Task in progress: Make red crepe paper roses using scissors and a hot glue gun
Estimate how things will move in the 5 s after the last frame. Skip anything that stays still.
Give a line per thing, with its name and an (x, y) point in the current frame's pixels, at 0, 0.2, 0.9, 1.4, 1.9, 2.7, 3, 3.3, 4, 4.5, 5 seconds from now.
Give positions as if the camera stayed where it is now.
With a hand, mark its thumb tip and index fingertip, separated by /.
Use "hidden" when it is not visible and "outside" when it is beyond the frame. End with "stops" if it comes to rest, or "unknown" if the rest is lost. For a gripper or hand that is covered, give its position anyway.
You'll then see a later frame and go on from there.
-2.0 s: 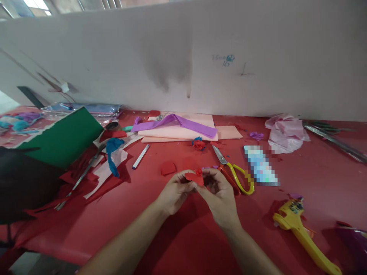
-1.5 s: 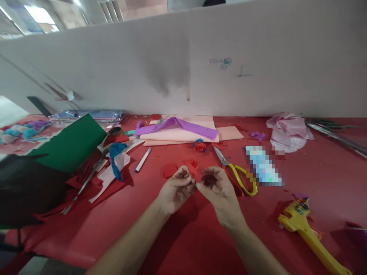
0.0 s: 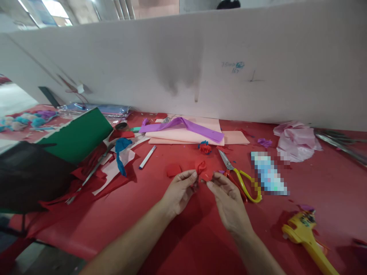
red crepe paper rose bud: (201, 170) (200, 166) (206, 171) (204, 170) (200, 178) (209, 184) (213, 188) (211, 183) (213, 191) (208, 180) (204, 172)
left hand: (198, 174)/(198, 176) (198, 173)/(196, 173) (203, 178)/(202, 176) (201, 177)/(200, 176) (198, 179)/(199, 177) (208, 192)/(205, 188) (209, 195)/(206, 194) (205, 191)/(203, 190) (207, 196)/(205, 195) (206, 191)/(203, 188) (203, 183)/(198, 181)
right hand: (208, 183)/(209, 175) (206, 184)/(207, 175) (206, 181)/(205, 175) (211, 185)/(208, 176) (207, 190)/(202, 182) (225, 175)/(218, 178) (217, 178)/(218, 182) (230, 170)/(220, 172) (247, 168)/(231, 167) (238, 165)/(219, 168) (205, 183)/(206, 180)

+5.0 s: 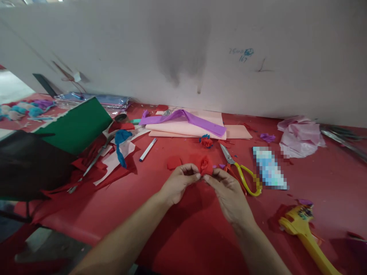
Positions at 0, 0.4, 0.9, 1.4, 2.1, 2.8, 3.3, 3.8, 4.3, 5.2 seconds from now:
left hand: (204, 176)/(198, 175) (206, 178)/(200, 176) (205, 176)/(201, 173) (204, 175)/(203, 173) (203, 173)/(201, 170) (203, 176)/(203, 175) (202, 177)/(204, 180) (205, 178)/(204, 174) (205, 176)/(203, 175) (203, 176)/(201, 174)
right hand: (205, 176)/(206, 174) (206, 177)/(206, 174) (207, 176)/(207, 172) (207, 176)/(206, 176) (208, 176)/(208, 175) (205, 176)/(205, 178) (205, 176)/(207, 182) (205, 176)/(209, 171) (202, 177)/(204, 173) (205, 175)/(204, 171)

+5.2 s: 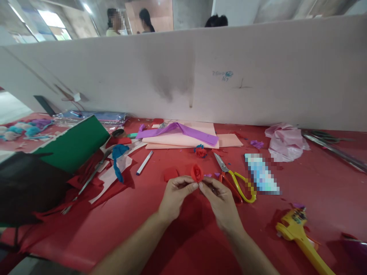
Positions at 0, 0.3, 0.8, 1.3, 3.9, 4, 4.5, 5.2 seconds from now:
red crepe paper rose bud: (197, 174) (197, 177) (198, 175) (188, 169) (168, 165) (167, 162) (156, 152) (161, 155)
left hand: (197, 186)/(196, 183) (197, 188)/(195, 185) (200, 188)/(202, 184) (189, 180)/(188, 180) (167, 175)/(168, 174) (164, 172)/(164, 171) (158, 162)/(157, 162) (163, 166)/(160, 166)
right hand: (199, 184)/(198, 180) (199, 189)/(199, 181) (200, 187)/(201, 186) (202, 183)/(202, 181) (172, 172)/(174, 173) (174, 171)/(176, 172) (187, 154)/(185, 156) (186, 156)/(186, 157)

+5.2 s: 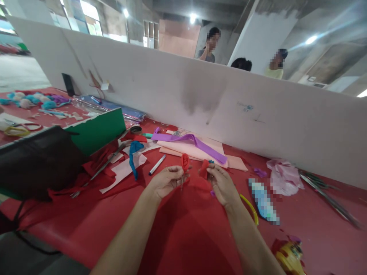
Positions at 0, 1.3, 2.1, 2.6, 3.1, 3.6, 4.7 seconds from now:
red crepe paper rose bud: (185, 162) (178, 156) (184, 162) (179, 165) (182, 162) (173, 158) (179, 161)
left hand: (185, 172)/(182, 171) (180, 167)/(177, 166) (185, 174)/(180, 172) (182, 173)/(180, 171) (182, 172)/(179, 172) (174, 164)/(171, 163) (180, 168)/(177, 168)
right hand: (207, 168)/(205, 170) (214, 182)/(211, 179) (188, 181)/(185, 182) (187, 180)/(184, 181) (186, 179)/(183, 180) (188, 178)/(187, 178) (187, 178)/(187, 179)

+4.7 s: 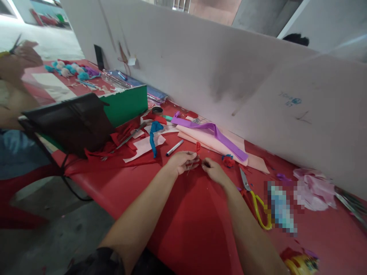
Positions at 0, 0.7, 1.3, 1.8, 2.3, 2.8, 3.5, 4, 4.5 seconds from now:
red crepe paper rose bud: (198, 148) (201, 148) (217, 164) (215, 162) (214, 161) (215, 161) (225, 172) stops
red crepe paper petal: hidden (220, 163) (221, 180) (219, 181) (220, 180) (220, 177) (228, 178) stops
left hand: (198, 155)/(195, 155) (201, 156)/(197, 156) (212, 171)/(211, 169) (209, 170)/(210, 168) (209, 169)/(210, 167) (211, 170)/(211, 168) (221, 180)/(219, 177) stops
right hand: (202, 166)/(202, 167) (222, 166)/(224, 165) (228, 183)/(225, 182) (228, 187)/(224, 184) (229, 187)/(227, 185) (229, 182)/(226, 183) (233, 182)/(228, 184) (227, 184)/(230, 183) (230, 183)/(226, 183)

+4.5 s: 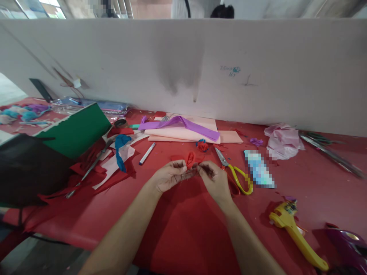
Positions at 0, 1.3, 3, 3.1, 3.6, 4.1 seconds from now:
red crepe paper rose bud: (190, 160) (182, 153) (199, 197) (198, 196) (196, 211) (199, 211)
red crepe paper petal: (197, 163) (191, 167) (202, 194) stops
yellow hot glue gun: (289, 222) (289, 222) (287, 220) (289, 219) (283, 220) (240, 202)
left hand: (188, 169)/(188, 167) (182, 161)/(179, 162) (193, 201)/(200, 202) (190, 198)/(198, 196) (187, 202)/(196, 203) (189, 206)/(196, 204)
right hand: (199, 168)/(197, 169) (197, 169)/(197, 171) (289, 233)/(289, 226) (289, 232)/(291, 224) (273, 229)/(271, 237) (237, 211)/(253, 227)

